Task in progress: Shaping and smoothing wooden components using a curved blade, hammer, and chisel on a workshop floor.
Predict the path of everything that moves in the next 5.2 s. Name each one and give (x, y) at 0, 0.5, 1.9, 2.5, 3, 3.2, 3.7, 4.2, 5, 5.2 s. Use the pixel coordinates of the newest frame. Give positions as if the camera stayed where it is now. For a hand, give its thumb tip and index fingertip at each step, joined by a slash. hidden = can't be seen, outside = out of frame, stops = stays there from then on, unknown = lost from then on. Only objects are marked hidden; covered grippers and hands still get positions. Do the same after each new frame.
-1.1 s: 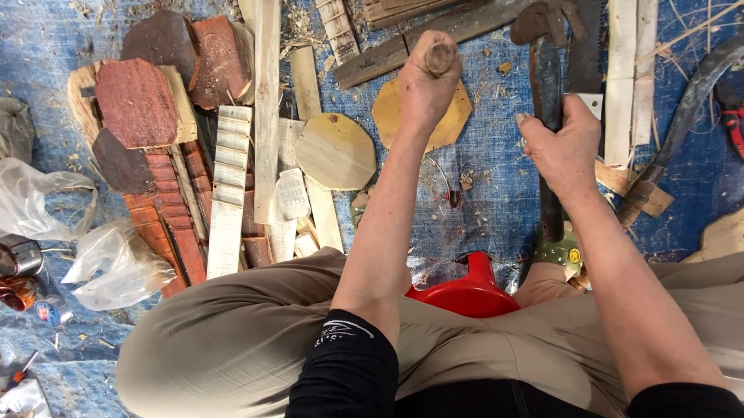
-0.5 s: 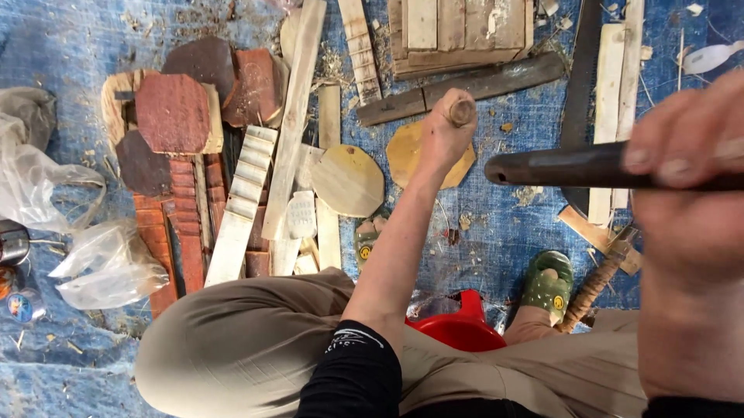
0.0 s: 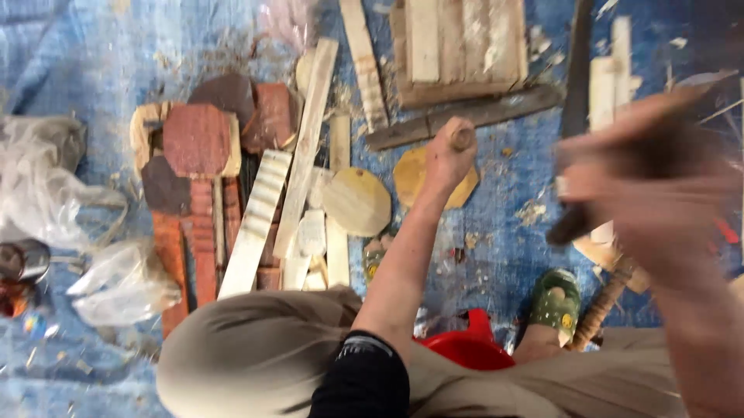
claw hammer with dark handle: (622, 163) (519, 151) (532, 156) (547, 184) (527, 190) (524, 189) (527, 188) (529, 181) (492, 157) (491, 160)
wooden-handled chisel: (462, 138) (457, 138) (452, 135) (424, 127) (420, 118) (419, 118) (430, 129) (436, 139) (439, 136) (441, 143)
left hand: (471, 134)/(473, 124) (472, 135)/(470, 120) (471, 134)/(468, 118) (445, 130)/(439, 120) (444, 119)/(435, 113) (443, 119)/(435, 113) (453, 129)/(445, 126) (457, 137)/(452, 133) (464, 140)/(457, 120) (458, 143)/(451, 135)
right hand: (573, 151)/(579, 159) (500, 178)/(524, 168) (514, 169)/(531, 169) (536, 197)/(551, 204) (530, 213)/(546, 201) (528, 213)/(540, 201) (529, 213)/(542, 201) (532, 209)/(538, 205) (498, 181)/(516, 175) (496, 183)/(513, 175)

